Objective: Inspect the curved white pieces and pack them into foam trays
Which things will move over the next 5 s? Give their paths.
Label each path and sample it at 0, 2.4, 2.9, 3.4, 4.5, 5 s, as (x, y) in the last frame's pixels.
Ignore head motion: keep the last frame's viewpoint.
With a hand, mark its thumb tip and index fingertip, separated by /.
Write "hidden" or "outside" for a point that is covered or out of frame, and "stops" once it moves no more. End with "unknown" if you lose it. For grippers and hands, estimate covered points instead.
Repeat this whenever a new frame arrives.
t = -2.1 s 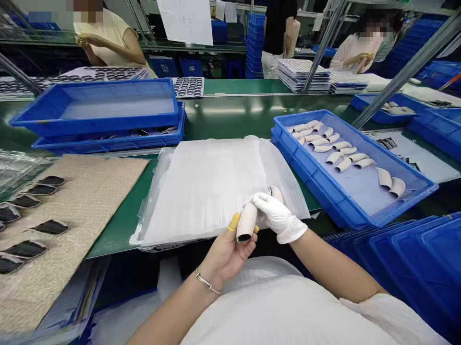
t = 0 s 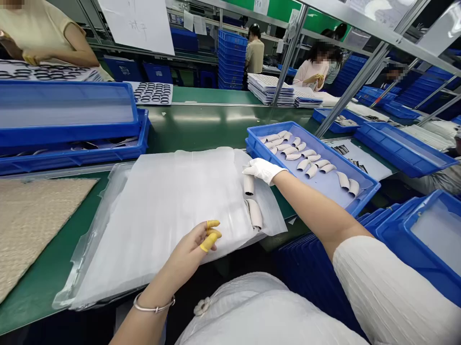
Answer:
pair of curved white pieces: hidden (323, 167) (238, 220) (235, 234) (230, 234) (230, 242)
left hand: (217, 229)/(219, 225) (219, 229)/(216, 224) (233, 228)/(227, 216) (227, 231)/(239, 231) (236, 239)/(236, 234) (220, 231)/(245, 241)
right hand: (243, 173)/(251, 173) (318, 153)/(319, 155) (241, 202)/(243, 206) (238, 207)/(240, 203) (228, 214)/(232, 214) (235, 207)/(236, 219)

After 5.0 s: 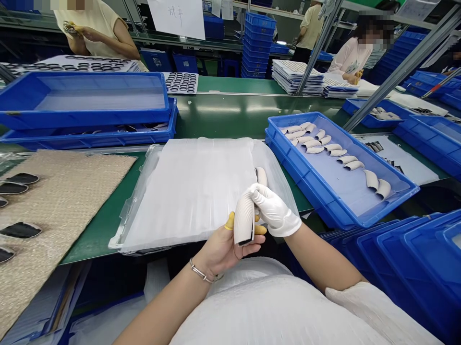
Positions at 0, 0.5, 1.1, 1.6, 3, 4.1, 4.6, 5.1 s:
pair of curved white pieces: (244, 220) (240, 216) (240, 216) (240, 217) (242, 218) (255, 155) stops
white foam sheet: (194, 190) (194, 190) (194, 190) (194, 190) (194, 190) (196, 197) stops
left hand: (236, 210)/(258, 222) (230, 209)/(248, 214) (243, 206)/(243, 209) (238, 211)/(249, 218) (243, 213)/(235, 217) (230, 230)/(239, 231) (226, 230)/(239, 231) (236, 234)/(242, 230)
right hand: (251, 189)/(251, 201) (238, 205)/(239, 180) (231, 237)/(228, 206) (234, 247)/(234, 200) (237, 200)/(245, 208) (246, 150)/(254, 149) (240, 138)/(243, 142) (249, 156)/(252, 155)

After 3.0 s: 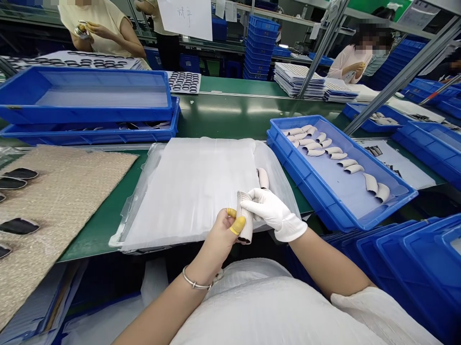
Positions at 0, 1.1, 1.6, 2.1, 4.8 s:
pair of curved white pieces: (245, 218) (257, 156) (257, 158) (257, 160) hidden
left hand: (246, 213)/(237, 218) (231, 230)/(240, 231) (227, 231)/(241, 232) (237, 234)/(243, 230) (243, 199)/(238, 176)
right hand: (240, 200)/(248, 208) (248, 151)/(256, 150) (242, 139)/(245, 143) (250, 157)/(253, 156) unknown

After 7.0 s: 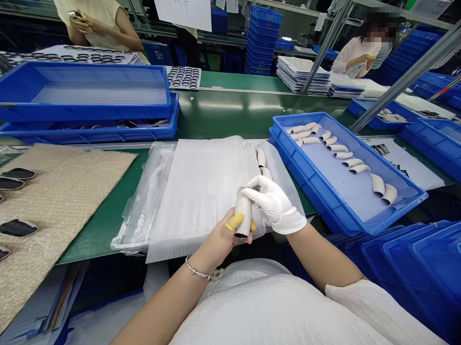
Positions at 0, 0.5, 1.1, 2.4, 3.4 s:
left hand: (244, 211)/(252, 217) (236, 208)/(255, 217) (229, 210)/(250, 216) (236, 208)/(248, 215) (237, 212)/(245, 213)
right hand: (243, 189)/(244, 191) (245, 186)/(250, 198) (246, 187)/(242, 190) (236, 246)/(236, 199) (250, 190)/(249, 187)

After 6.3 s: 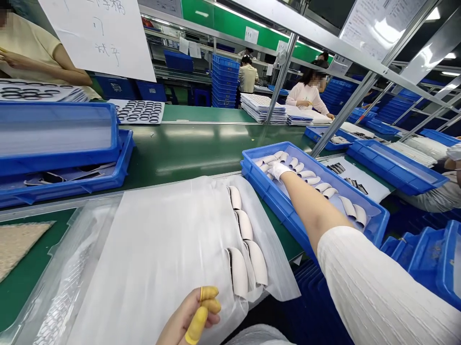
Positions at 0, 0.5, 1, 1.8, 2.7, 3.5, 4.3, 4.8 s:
pair of curved white pieces: hidden hidden (274, 181) (215, 307) (208, 315) (220, 325) (224, 330) (222, 333)

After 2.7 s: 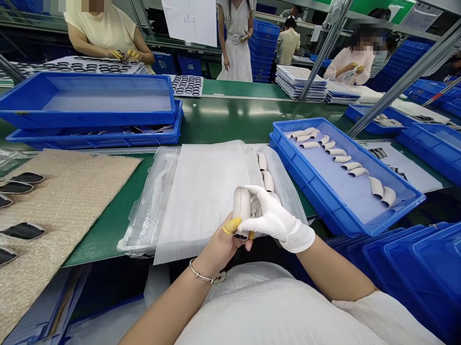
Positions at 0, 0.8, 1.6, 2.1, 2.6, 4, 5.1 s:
pair of curved white pieces: (241, 212) (248, 219) (251, 220) (250, 221) (247, 218) (248, 221) (256, 198)
left hand: (240, 216)/(251, 228) (248, 222)/(257, 228) (242, 214)/(263, 224) (240, 215)/(259, 221) (244, 211)/(249, 216) (240, 215)/(251, 217) (251, 213)/(246, 213)
right hand: (236, 224)/(242, 191) (247, 205)/(251, 202) (255, 189)/(259, 203) (253, 192)/(248, 198) (243, 238)/(240, 203) (247, 216)/(247, 195) (254, 183)/(263, 188)

